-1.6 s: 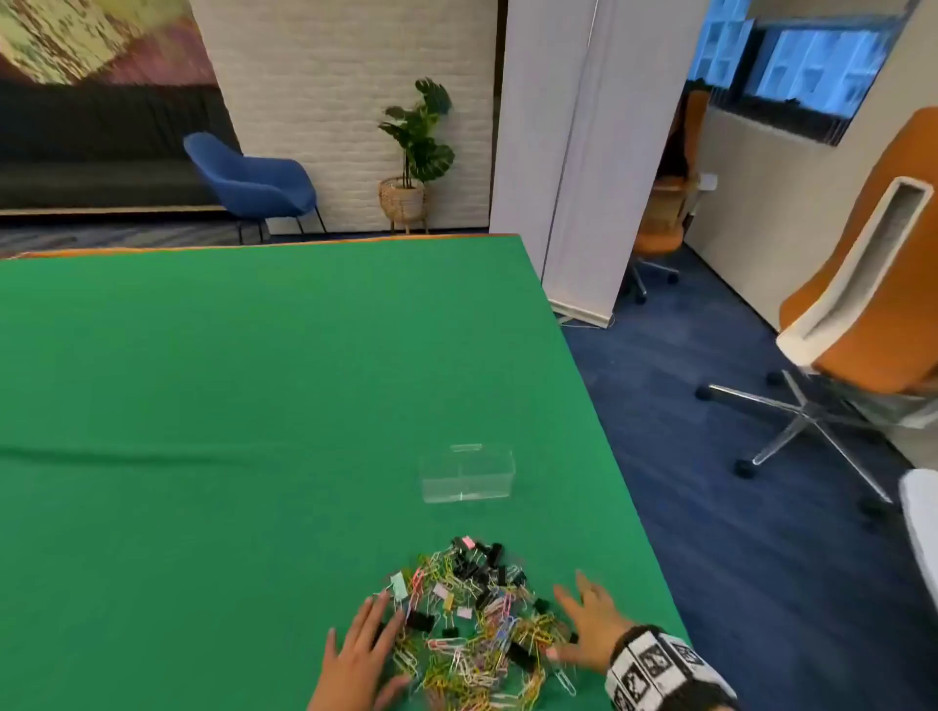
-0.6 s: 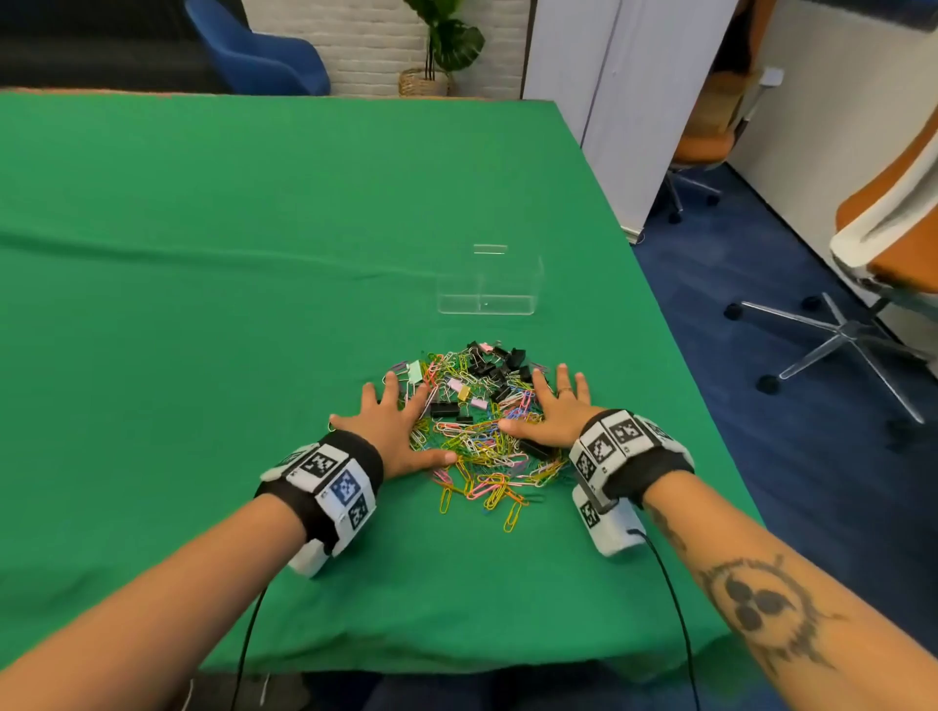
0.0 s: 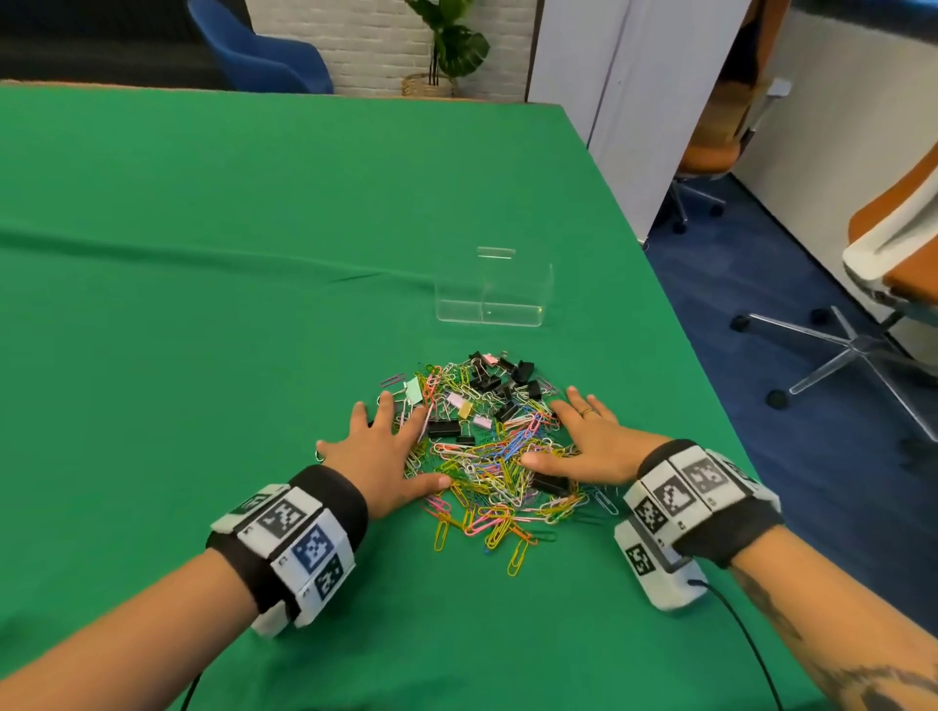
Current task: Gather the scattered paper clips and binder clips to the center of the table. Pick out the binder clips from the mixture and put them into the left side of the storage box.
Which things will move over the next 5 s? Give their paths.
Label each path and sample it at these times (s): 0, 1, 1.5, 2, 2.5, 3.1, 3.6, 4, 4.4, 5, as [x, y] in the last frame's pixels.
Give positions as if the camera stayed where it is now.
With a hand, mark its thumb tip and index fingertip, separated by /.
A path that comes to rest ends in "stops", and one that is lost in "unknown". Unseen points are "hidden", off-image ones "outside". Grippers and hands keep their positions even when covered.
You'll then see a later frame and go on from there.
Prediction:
pile of colorful paper clips and binder clips: [484, 450] [476, 478] stops
small yellow binder clip: [466, 409] [466, 409] [471, 423] hidden hidden hidden [542, 367] [557, 374] hidden hidden
small lilac binder clip: [456, 400] [456, 400] [456, 400] [456, 400] [453, 408] [454, 412] [525, 341] [536, 348] hidden hidden
left hand: [451, 479]/[425, 400] [435, 454]/[410, 368] [438, 478]/[416, 379] [444, 463]/[411, 379] [438, 429]/[409, 374] [430, 413]/[406, 373] stops
right hand: [523, 462]/[551, 399] [488, 408]/[488, 386] [477, 419]/[472, 416] [476, 418]/[470, 414] [439, 404]/[462, 396] [456, 415]/[436, 401] [508, 360]/[517, 358] [514, 317]/[510, 351] [473, 433]/[488, 423] [501, 397]/[501, 407]

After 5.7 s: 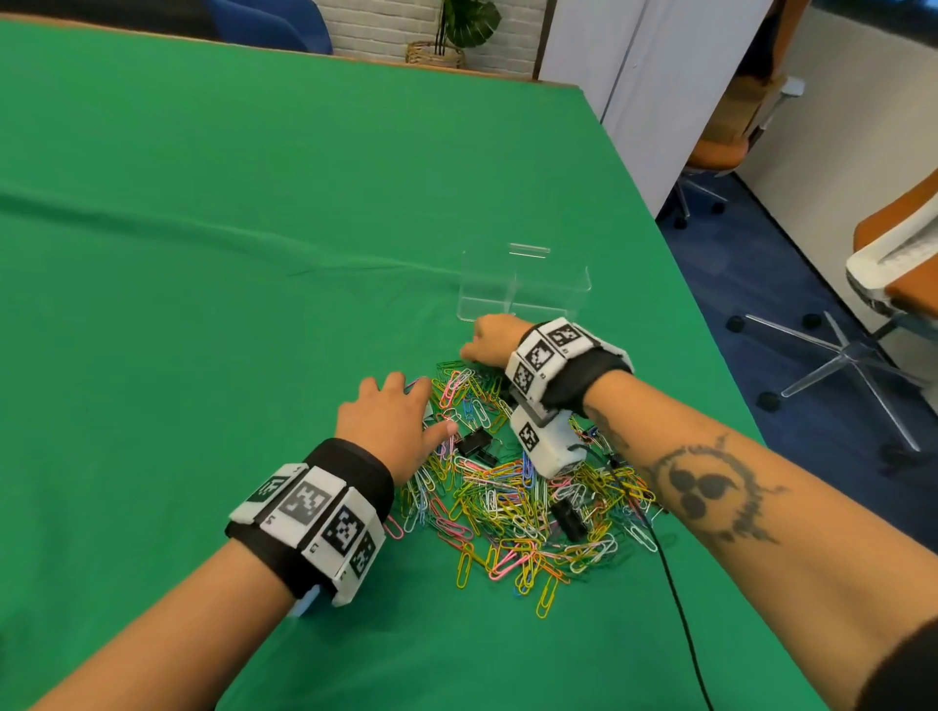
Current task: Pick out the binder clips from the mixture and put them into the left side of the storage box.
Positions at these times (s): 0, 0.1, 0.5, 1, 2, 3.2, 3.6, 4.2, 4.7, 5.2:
green paper clip: hidden [450, 365] [450, 365] [450, 365] hidden [525, 304] [525, 359] [560, 352] [483, 254] hidden
left hand: [459, 418]/[427, 379] [458, 417]/[427, 379] [459, 419]/[426, 382] [458, 416]/[428, 379] [487, 401]/[459, 363] [524, 305]/[522, 301] [525, 368]/[525, 356] [544, 358]/[562, 348] [475, 239]/[480, 241] [474, 262]/[476, 220]
right hand: [464, 349]/[487, 352] [486, 324]/[498, 340] [488, 430]/[534, 440] [475, 457]/[496, 429] [637, 412]/[650, 414] [636, 452]/[635, 464] [637, 453]/[642, 465] [562, 341]/[584, 363] [570, 375]/[585, 389] [557, 267]/[548, 276]

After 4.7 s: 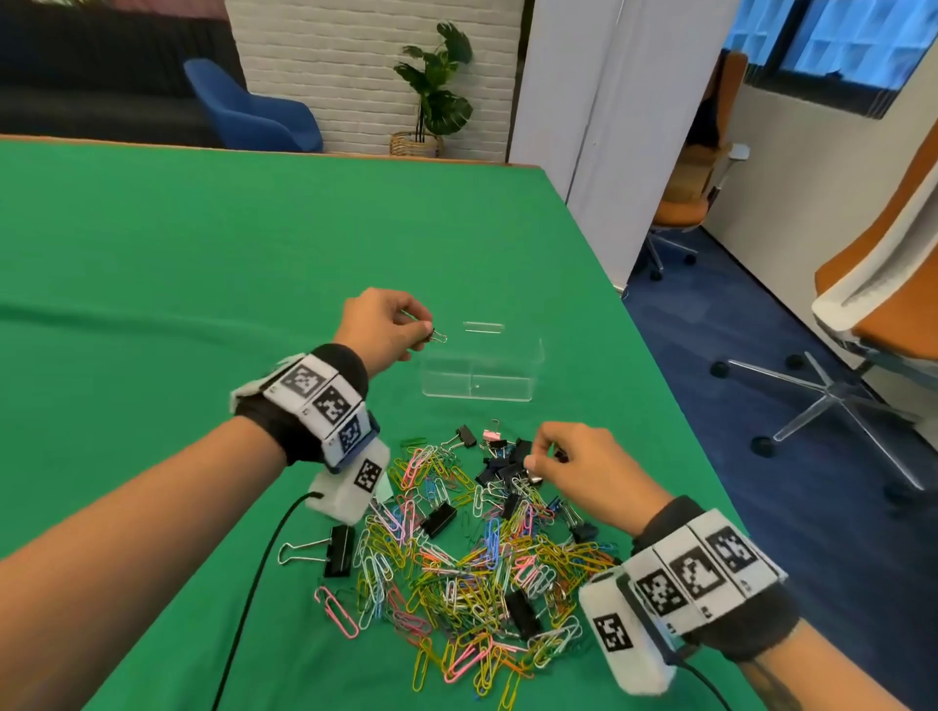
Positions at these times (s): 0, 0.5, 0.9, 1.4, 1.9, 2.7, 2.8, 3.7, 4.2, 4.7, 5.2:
left hand: [426, 323]/[429, 326] [432, 341]/[432, 302] [446, 385]/[441, 342] [443, 394]/[438, 346] [444, 397]/[433, 349] [444, 400]/[432, 354] [445, 400]/[434, 351] [434, 393]/[423, 353] stops
right hand: [520, 450]/[535, 463] [502, 345]/[495, 354] [438, 343]/[439, 333] [435, 353]/[426, 337] [435, 343]/[424, 323] [421, 347]/[410, 315] [421, 352]/[401, 318] [481, 473]/[497, 457] [527, 418]/[525, 413] [498, 426]/[483, 411] [512, 420]/[526, 417]

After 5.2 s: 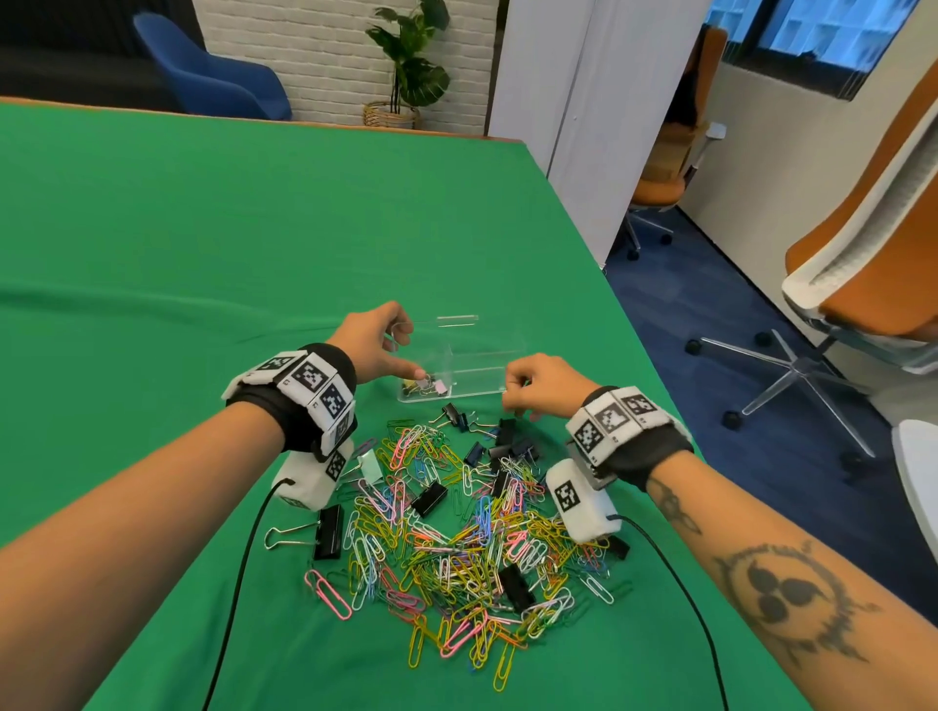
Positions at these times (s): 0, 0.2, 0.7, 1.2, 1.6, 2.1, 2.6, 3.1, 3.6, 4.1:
right hand: [503, 399]/[517, 396] [497, 389]/[520, 388] [463, 431]/[477, 421] [546, 395]/[566, 412] [534, 421]/[523, 435] [496, 472]/[491, 456] [478, 377]/[487, 383] [452, 317]/[450, 322] [432, 332]/[431, 312] [448, 328]/[443, 300]

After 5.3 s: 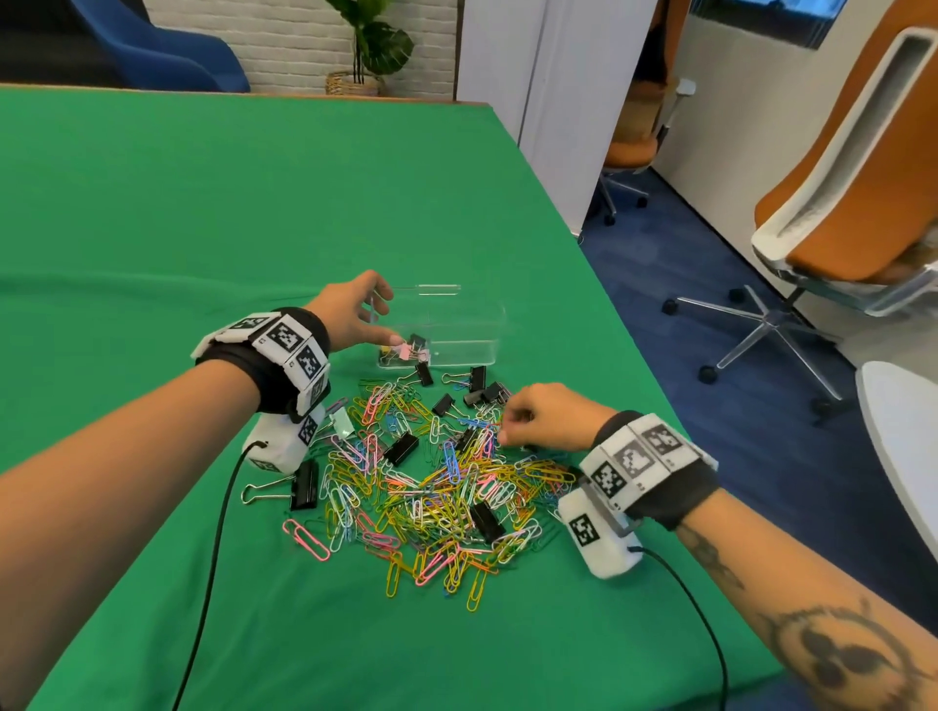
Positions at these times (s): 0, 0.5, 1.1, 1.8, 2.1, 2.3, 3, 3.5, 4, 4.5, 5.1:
black binder clip: [580, 479] [580, 479] [580, 479] [580, 479] [580, 479] [580, 479] [579, 477] [547, 388] [557, 407] [513, 366] [418, 283]
black binder clip: hidden hidden hidden hidden hidden [493, 392] [493, 392] [493, 392] [504, 393] [419, 296] hidden
left hand: [402, 339]/[388, 299] [402, 339]/[388, 299] [402, 339]/[390, 301] [403, 341]/[389, 301] [402, 340]/[388, 298] [400, 339]/[388, 299] [401, 338]/[389, 300] [458, 328]/[445, 292] [502, 409]/[491, 385] [423, 285]/[416, 285] [366, 274]/[377, 264]
right hand: [496, 431]/[505, 437] [593, 389]/[589, 394] [537, 411]/[543, 398] [418, 274]/[412, 272] [413, 295]/[393, 270] [503, 285]/[491, 265] [578, 496]/[572, 472] [548, 391]/[537, 388] [541, 429]/[541, 406] [508, 370]/[497, 361] [417, 279]/[430, 288]

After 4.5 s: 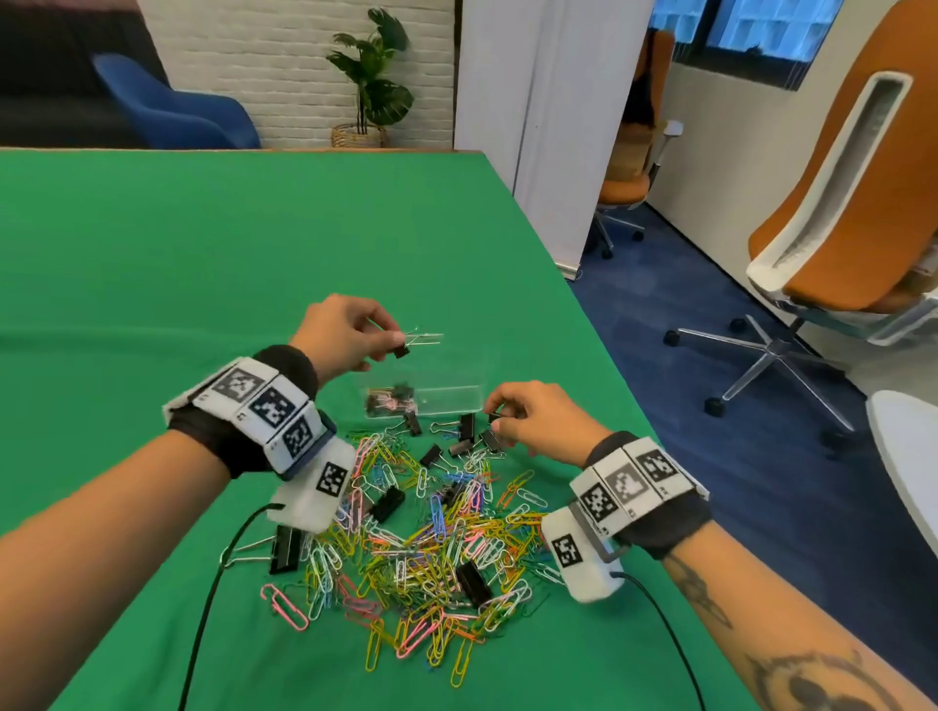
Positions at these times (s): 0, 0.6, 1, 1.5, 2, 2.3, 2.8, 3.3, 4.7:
black binder clip: [498, 415] [402, 334] hidden hidden hidden hidden hidden hidden hidden
black binder clip: hidden hidden hidden [489, 441] [404, 363] [392, 380] [392, 380] hidden hidden
left hand: [405, 337]/[398, 337] [351, 326]/[362, 316] [389, 378]/[383, 334] [386, 390]/[390, 337] [379, 401]/[389, 342] [377, 401]/[387, 344] [387, 395]/[379, 388] [380, 400]/[375, 364] [379, 400]/[373, 355]
right hand: [493, 419]/[483, 409] [401, 329]/[413, 339] [456, 328]/[462, 332] [494, 457]/[474, 429] [401, 373]/[398, 351] [441, 365]/[438, 342] [464, 426]/[457, 416] [439, 449]/[435, 446] [451, 471]/[443, 451]

